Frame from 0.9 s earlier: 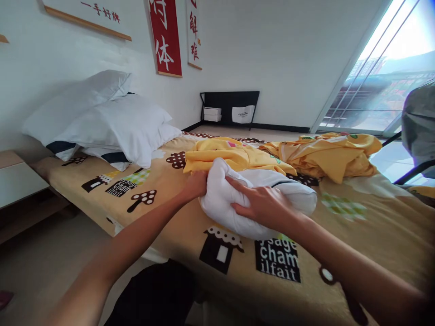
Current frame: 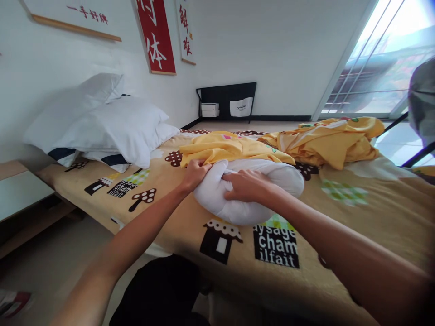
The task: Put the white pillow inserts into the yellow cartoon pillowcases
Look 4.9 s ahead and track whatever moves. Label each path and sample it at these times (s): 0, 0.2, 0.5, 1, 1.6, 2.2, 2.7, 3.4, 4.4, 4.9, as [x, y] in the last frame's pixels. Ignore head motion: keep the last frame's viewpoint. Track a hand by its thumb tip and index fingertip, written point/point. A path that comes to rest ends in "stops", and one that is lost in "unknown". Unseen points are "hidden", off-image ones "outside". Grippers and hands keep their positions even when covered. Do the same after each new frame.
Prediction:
white pillow insert with navy stripe: [246, 192] [244, 191] [245, 189] [248, 186] [252, 177] [254, 178] [258, 173] [258, 173] [251, 183] [247, 184]
yellow cartoon pillowcase: [228, 149] [228, 149] [225, 149] [224, 149] [216, 143] [223, 143] [220, 141] [230, 121] [223, 142] hidden
left hand: [211, 165]/[211, 170] [210, 167]/[211, 169] [210, 169]/[203, 175] [199, 191]/[196, 181] [206, 165]/[207, 166] [221, 160]/[219, 167] [210, 176]/[213, 172] [231, 156]/[230, 151] [230, 160]/[226, 157] unknown
right hand: [228, 194]/[226, 184] [226, 196]/[223, 186] [224, 191]/[220, 182] [234, 176]/[226, 162] [238, 161]/[233, 149] [238, 161]/[232, 160] [254, 154]/[247, 149] [257, 148]/[252, 147] [239, 185]/[237, 163] [225, 184]/[221, 172]

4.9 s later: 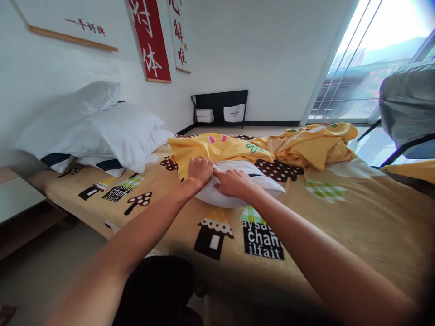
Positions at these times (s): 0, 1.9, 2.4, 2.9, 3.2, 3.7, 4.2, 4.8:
white pillow insert with navy stripe: [237, 184] [213, 172] [205, 180] [208, 178] [211, 178] [222, 181] [227, 184] [205, 174]
yellow cartoon pillowcase: hidden hidden [219, 119] [221, 118] [218, 124] [221, 135] [223, 142] [195, 132]
right hand: [217, 185]/[213, 174] [212, 178]/[201, 179] [204, 195]/[196, 194] [211, 195]/[198, 191] [218, 179]/[211, 176] [224, 166]/[225, 167] [232, 164]/[233, 165] [213, 170]/[218, 148]

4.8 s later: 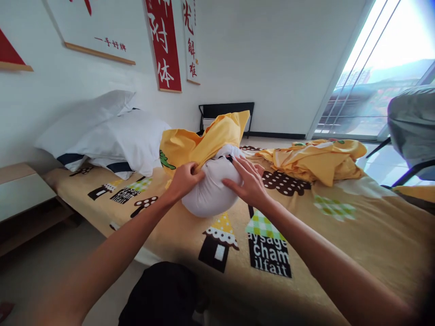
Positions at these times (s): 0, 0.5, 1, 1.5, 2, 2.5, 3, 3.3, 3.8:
white pillow insert with navy stripe: [214, 183] [214, 187] [217, 186] [221, 180] [239, 175] [291, 164] [349, 172] [318, 157] [260, 158]
yellow cartoon pillowcase: [207, 142] [195, 146] [197, 153] [203, 147] [248, 126] [258, 118] [285, 126] [257, 120] [231, 128]
left hand: [203, 174]/[196, 177] [205, 175]/[207, 171] [206, 178]/[208, 176] [201, 176]/[205, 171] [207, 152]/[206, 153] [248, 143]/[252, 138] [265, 167]/[258, 171] [247, 147]/[248, 139] [210, 163]/[205, 165]
right hand: [223, 180]/[227, 158] [216, 178]/[216, 169] [214, 163]/[212, 162] [224, 152]/[222, 149] [230, 152]/[236, 142] [238, 187]/[244, 168] [270, 197]/[282, 179] [270, 189]/[267, 162] [221, 181]/[211, 169]

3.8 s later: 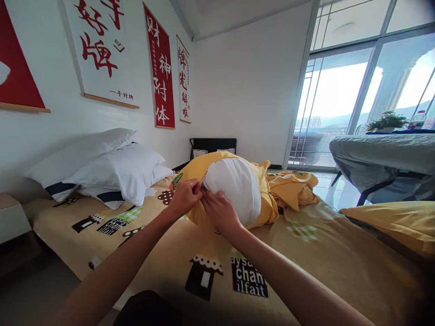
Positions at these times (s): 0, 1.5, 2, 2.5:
white pillow insert with navy stripe: [232, 188] [219, 197] [235, 187] [240, 190]
yellow cartoon pillowcase: [211, 168] [212, 226] [225, 154] [233, 152]
left hand: [197, 192]/[194, 193] [188, 203]/[183, 205] [202, 176]/[202, 179] [209, 168]/[211, 172]
right hand: [206, 206]/[198, 196] [200, 218]/[188, 211] [194, 178]/[192, 172] [202, 171]/[202, 166]

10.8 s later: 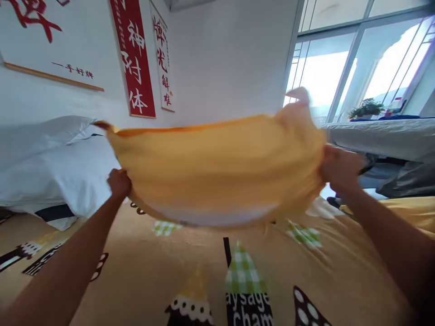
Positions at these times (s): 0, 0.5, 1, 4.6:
white pillow insert with navy stripe: hidden hidden [218, 216] [229, 246]
yellow cartoon pillowcase: hidden hidden [217, 246] [219, 282]

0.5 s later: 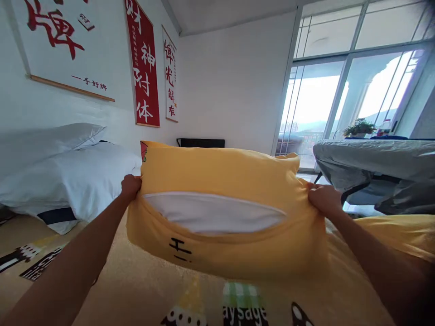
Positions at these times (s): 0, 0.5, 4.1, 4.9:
white pillow insert with navy stripe: hidden [218, 222] [229, 249] [229, 249]
yellow cartoon pillowcase: hidden [217, 253] [218, 289] [220, 272]

